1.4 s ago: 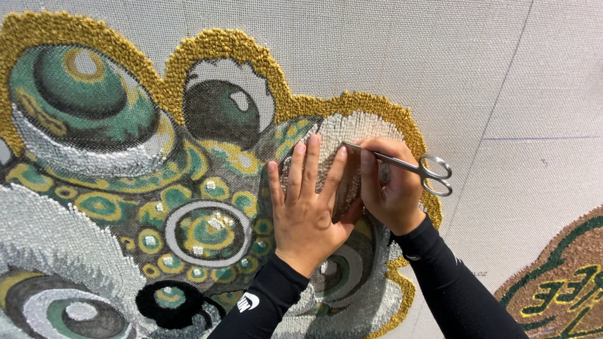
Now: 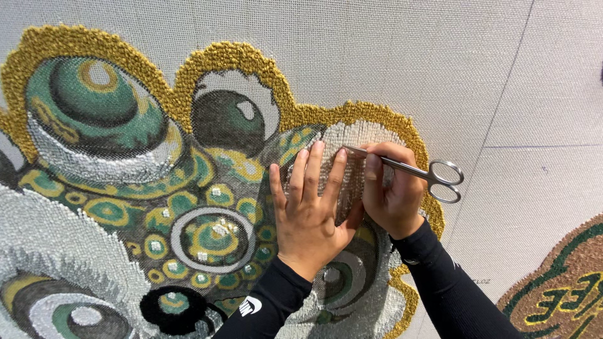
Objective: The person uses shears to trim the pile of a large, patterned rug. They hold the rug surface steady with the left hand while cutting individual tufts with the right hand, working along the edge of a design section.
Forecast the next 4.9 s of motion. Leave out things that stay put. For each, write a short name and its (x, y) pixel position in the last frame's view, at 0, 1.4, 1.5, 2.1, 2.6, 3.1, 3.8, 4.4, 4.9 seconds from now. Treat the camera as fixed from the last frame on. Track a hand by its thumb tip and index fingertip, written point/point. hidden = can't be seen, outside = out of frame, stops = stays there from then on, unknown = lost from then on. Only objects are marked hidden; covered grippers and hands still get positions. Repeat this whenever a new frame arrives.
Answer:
small steel scissors: (405, 168) (402, 166) (400, 165) (401, 163) (407, 167) (415, 180) (396, 183) stops
left hand: (363, 202)/(343, 154) (356, 198)/(341, 151) (357, 196)/(342, 150) (356, 195)/(342, 148) (348, 208)/(344, 152) (356, 214)/(351, 169) (353, 213)/(347, 168) (341, 207)/(337, 166) (345, 205)/(339, 165)
right hand: (371, 158)/(375, 150) (368, 156)/(373, 147) (366, 155)/(370, 146) (366, 153)/(369, 145) (370, 154)/(376, 146) (381, 163)/(384, 157) (362, 169)/(364, 162) stops

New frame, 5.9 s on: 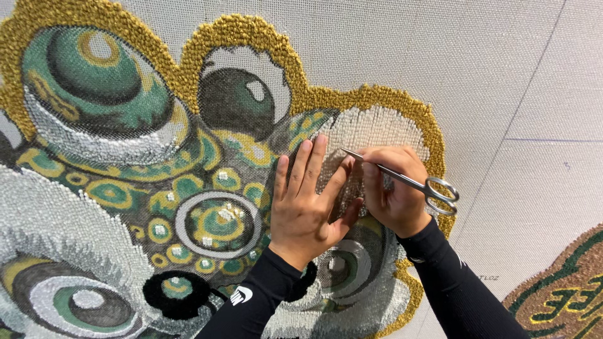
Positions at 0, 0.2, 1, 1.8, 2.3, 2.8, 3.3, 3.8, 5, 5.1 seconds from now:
small steel scissors: (403, 178) (395, 174) (398, 178) (392, 171) (396, 175) (412, 178) (394, 171) (401, 175) (402, 175) (397, 171)

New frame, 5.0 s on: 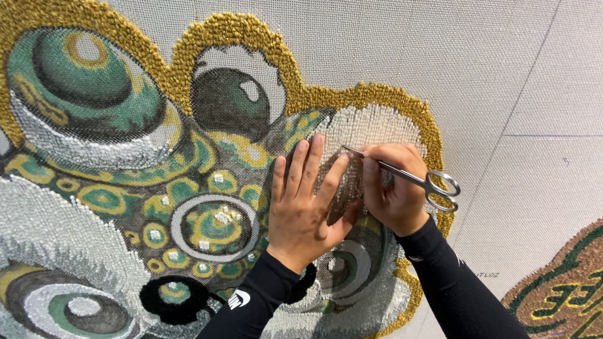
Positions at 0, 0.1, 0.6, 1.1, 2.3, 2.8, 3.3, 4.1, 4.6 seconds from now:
small steel scissors: (403, 174) (398, 171) (402, 174) (427, 192) (418, 201) (416, 199) (417, 197) (404, 189) (405, 189)
left hand: (358, 202)/(344, 156) (358, 203)/(343, 154) (357, 198)/(333, 147) (353, 193)/(334, 145) (353, 185)/(351, 146) stops
right hand: (368, 156)/(370, 153) (362, 155)/(365, 152) (368, 156)/(370, 152) (386, 174)/(390, 167) (379, 181)/(385, 176) (380, 179)/(385, 174) (382, 179)/(384, 174) (371, 173)/(373, 169) (372, 173)/(374, 170)

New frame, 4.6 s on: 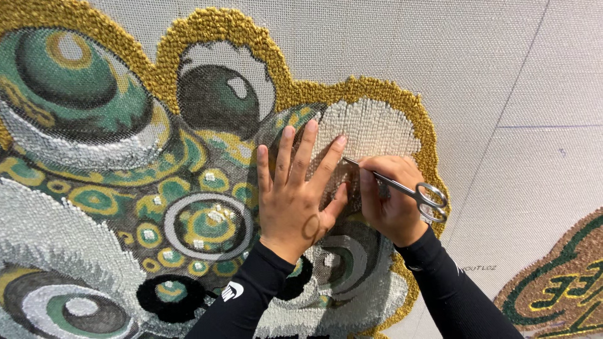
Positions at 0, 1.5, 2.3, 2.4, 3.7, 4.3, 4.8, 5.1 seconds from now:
small steel scissors: (398, 186) (401, 183) (397, 180) (404, 185) (421, 186) (418, 174) (400, 161) (407, 165)
left hand: (344, 182)/(343, 143) (344, 184)/(332, 137) (342, 183)/(333, 137) (342, 183)/(333, 137) (346, 186)/(335, 139) (349, 190)/(329, 138) (350, 192)/(321, 135) (347, 188)/(324, 136)
right hand: (364, 170)/(367, 167) (368, 165)/(369, 160) (363, 165)/(365, 161) (368, 165)/(371, 161) (383, 165)/(385, 159) (377, 154)/(381, 147) (360, 144)/(365, 135) (365, 144)/(369, 136)

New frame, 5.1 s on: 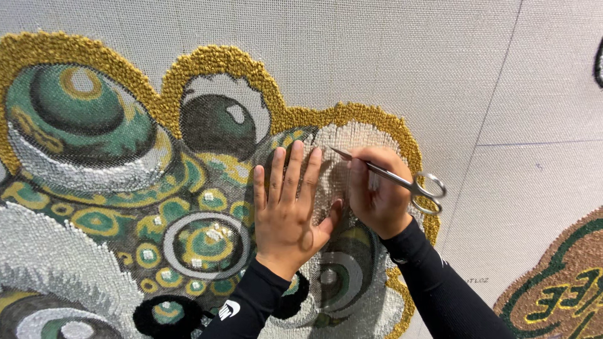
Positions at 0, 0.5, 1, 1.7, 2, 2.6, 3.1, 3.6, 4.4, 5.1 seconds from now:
small steel scissors: (392, 176) (388, 177) (375, 169) (444, 170) (464, 173) (458, 202) (433, 200) (431, 194) (418, 186) (426, 193)
left hand: (339, 199)/(317, 151) (340, 199)/(318, 152) (342, 204)/(315, 152) (350, 206)/(324, 153) (354, 193)/(332, 139) (373, 212)/(364, 152) (371, 212)/(364, 154) (368, 209)/(358, 155) (371, 213)/(361, 160) (370, 214)/(357, 160)
right hand: (354, 158)/(357, 150) (352, 161)/(355, 154) (342, 156)/(343, 149) (408, 159)/(408, 150) (428, 159)/(427, 150) (424, 189)/(423, 182) (398, 188)/(401, 179) (398, 178)/(399, 171) (388, 172)/(390, 168) (393, 176)/(397, 170)

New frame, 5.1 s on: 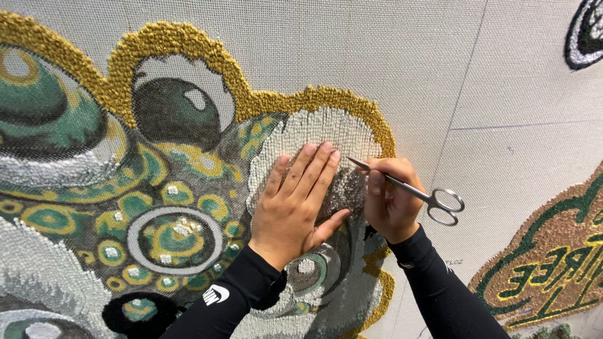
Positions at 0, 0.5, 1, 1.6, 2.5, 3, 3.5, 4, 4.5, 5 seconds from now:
small steel scissors: (407, 188) (406, 187) (404, 185) (407, 184) (402, 181) (405, 184) (399, 181) stops
right hand: (372, 170)/(376, 164) (371, 172)/(374, 165) (369, 170)/(373, 163) (372, 172)/(374, 162) (370, 165)/(372, 159) (368, 168)/(371, 160) (367, 165)/(371, 160) stops

